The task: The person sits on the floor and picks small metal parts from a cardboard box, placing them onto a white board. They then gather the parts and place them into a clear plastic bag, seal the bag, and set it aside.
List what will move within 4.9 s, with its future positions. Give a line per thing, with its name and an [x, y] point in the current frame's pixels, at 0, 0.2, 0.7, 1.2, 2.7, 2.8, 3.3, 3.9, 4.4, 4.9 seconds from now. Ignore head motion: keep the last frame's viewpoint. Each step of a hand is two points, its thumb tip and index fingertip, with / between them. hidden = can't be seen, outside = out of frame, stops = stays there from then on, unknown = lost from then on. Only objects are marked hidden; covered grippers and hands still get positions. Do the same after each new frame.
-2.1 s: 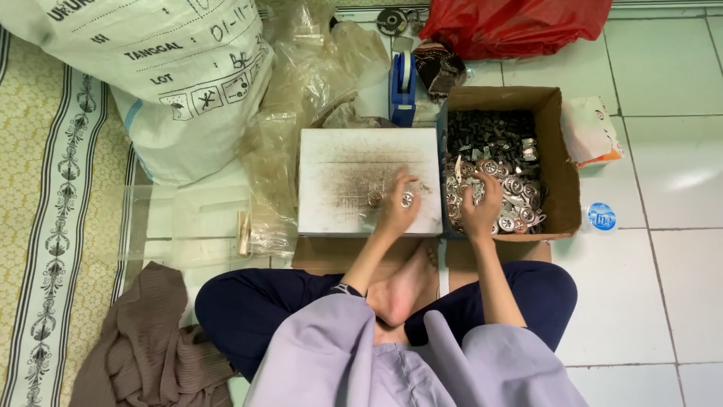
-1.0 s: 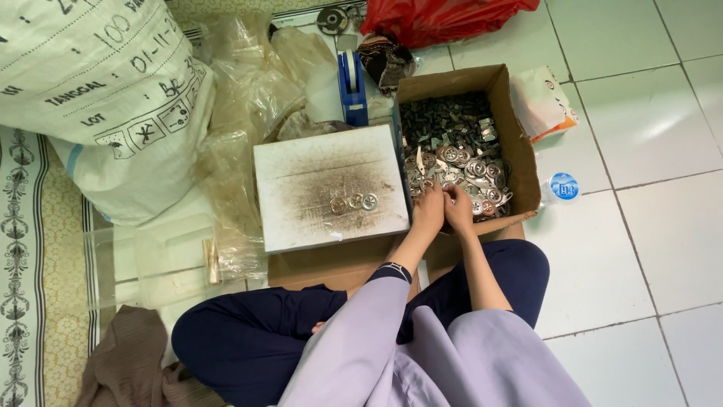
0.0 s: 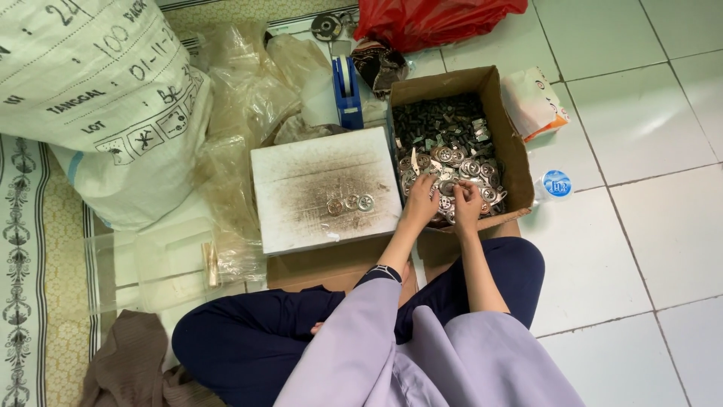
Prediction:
round metal part: [450, 187] [437, 187] [340, 198] [337, 192] stops
round metal part: hidden hidden hidden hidden hidden hidden [437, 182] [419, 176] [353, 189] [354, 188]
left hand: [437, 190]/[437, 178] [436, 194]/[434, 187] [329, 201]/[329, 194] [335, 216]/[335, 207] [427, 201]/[428, 203] [426, 196]/[428, 197] [438, 180]/[433, 179] [413, 177]/[410, 178] [342, 203]/[336, 194] [331, 211]/[326, 196]
right hand: [455, 184]/[458, 180] [442, 184]/[445, 178] [346, 213]/[338, 202] [338, 220]/[329, 199] [435, 198]/[438, 192] [433, 196]/[435, 190] [442, 184]/[441, 181] [422, 179]/[423, 173] [353, 195]/[350, 190] [351, 201]/[351, 192]

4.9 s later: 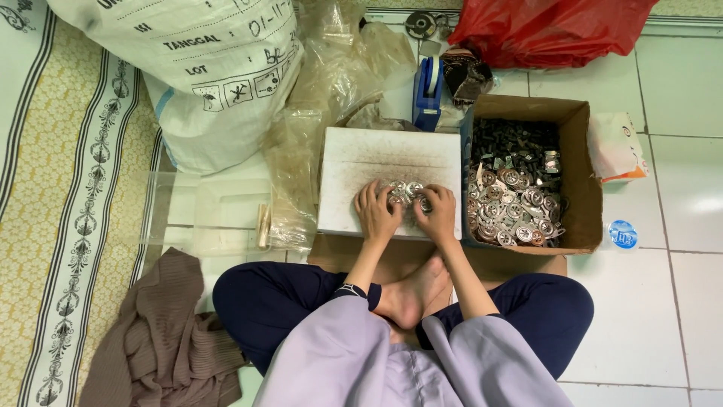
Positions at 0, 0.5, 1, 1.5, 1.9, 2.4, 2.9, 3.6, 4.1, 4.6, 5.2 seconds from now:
round metal part: hidden hidden hidden hidden hidden hidden hidden [490, 191] [431, 188] stops
left hand: [393, 205]/[392, 189] [392, 202]/[389, 187] [403, 197]/[388, 186] [399, 193]/[391, 182] [505, 216]/[513, 202] [489, 216]/[490, 210] [500, 205]/[504, 194] [494, 196]/[493, 185] [419, 193]/[410, 175] [414, 202]/[413, 178] [413, 194]/[409, 170]
right hand: [414, 200]/[416, 191] [411, 206]/[411, 197] [412, 206]/[412, 194] [450, 195]/[461, 178] [499, 221]/[508, 207] [497, 217]/[505, 209] [514, 201]/[521, 195] [497, 195]/[496, 192] [436, 185]/[440, 183] [430, 199]/[433, 188] [457, 186]/[458, 175]

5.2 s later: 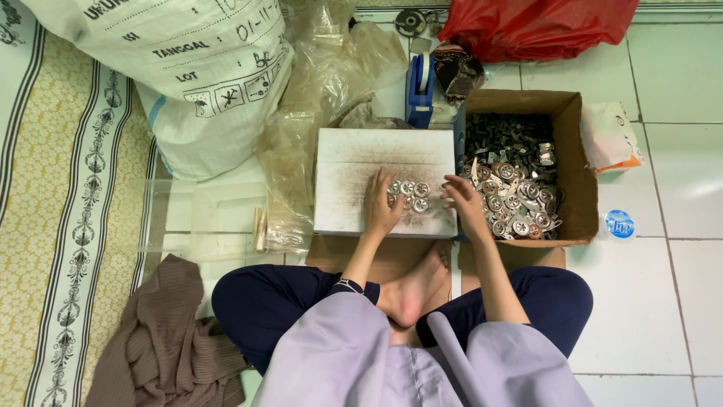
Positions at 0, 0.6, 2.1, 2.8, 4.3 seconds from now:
round metal part: hidden hidden [513, 198] [387, 206] [385, 201]
left hand: [403, 197]/[398, 173] [496, 209]/[501, 204] [451, 201]/[455, 195] [379, 211]/[383, 198] [471, 208]/[471, 211]
right hand: [447, 188]/[447, 176] [484, 222]/[489, 208] [517, 197]/[517, 194] [390, 221]/[382, 213] [482, 204]/[488, 198]

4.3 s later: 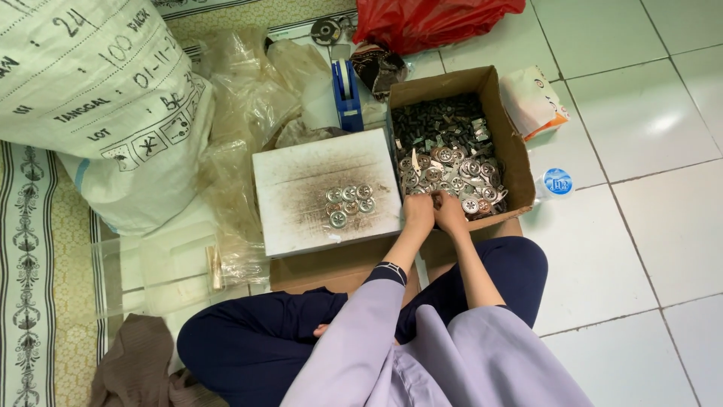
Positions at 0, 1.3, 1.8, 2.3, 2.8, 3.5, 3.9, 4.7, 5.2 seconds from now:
round metal part: hidden [384, 199] [354, 219] stops
round metal part: hidden hidden hidden hidden hidden [439, 193] [452, 181] [366, 216] [363, 223]
left hand: [424, 207]/[424, 210] [357, 210]/[353, 198] [339, 224]/[340, 212] [339, 226]/[338, 207] [430, 201]/[438, 183] [428, 196]/[425, 202] [436, 196]/[429, 176] [350, 222]/[348, 205] [350, 224]/[341, 204]
right hand: [430, 203]/[436, 194] [382, 206]/[378, 203] [352, 234]/[343, 227] [376, 212]/[374, 199] [426, 207]/[437, 189] [434, 192]/[437, 187] [453, 183]/[454, 181] [374, 222]/[365, 217] [363, 231]/[360, 219]

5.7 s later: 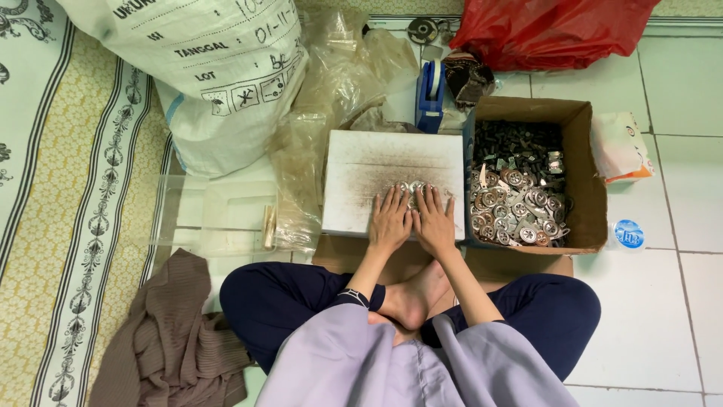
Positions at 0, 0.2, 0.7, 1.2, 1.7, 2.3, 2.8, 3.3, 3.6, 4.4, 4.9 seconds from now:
round metal part: hidden hidden hidden hidden hidden [508, 201] [468, 204] [445, 207] [445, 207] hidden hidden
left hand: [410, 213]/[409, 191] [410, 213]/[411, 193] [458, 196]/[463, 181] [488, 214]/[491, 199] [488, 204]/[489, 206] [507, 200]/[504, 198] [453, 195]/[457, 185] [419, 209]/[409, 186] [417, 207]/[413, 187] [415, 205]/[411, 182] [417, 207]/[419, 187]
right hand: [412, 211]/[416, 188] [411, 212]/[413, 189] [483, 189]/[493, 172] [489, 218]/[503, 202] [493, 216]/[497, 213] [505, 205]/[506, 200] [473, 207]/[472, 201] [443, 218]/[442, 208] [434, 213]/[444, 200] [434, 215]/[433, 190] [426, 206]/[431, 185]

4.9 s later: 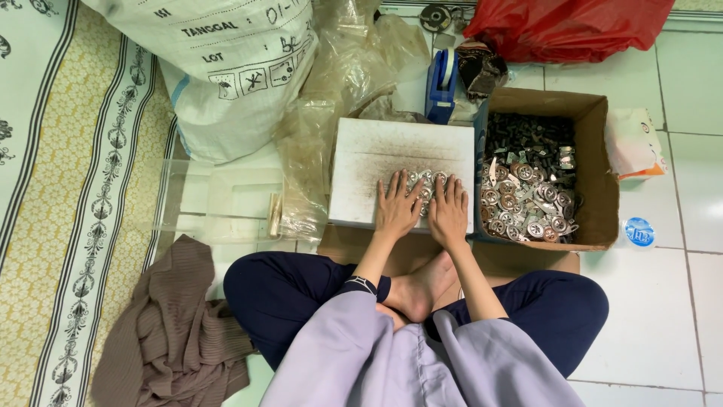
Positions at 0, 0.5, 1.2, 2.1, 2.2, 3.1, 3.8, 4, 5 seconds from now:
small clear plastic bag: hidden hidden hidden [306, 197] [306, 198] [343, 189] [380, 203] [366, 199] [368, 197]
left hand: [422, 200]/[424, 180] [423, 205]/[419, 178] [383, 190]/[372, 167] [321, 220]/[312, 198] [322, 212]/[316, 200] [343, 182]/[322, 179] [380, 200]/[378, 201] [352, 186]/[353, 185] [358, 184]/[357, 182]
right hand: [431, 200]/[437, 178] [453, 210]/[463, 174] [440, 201]/[446, 175] [318, 203]/[310, 175] [316, 204]/[310, 176] [369, 198]/[368, 203] [396, 191]/[392, 199] [384, 195]/[380, 200] [396, 227]/[393, 203]

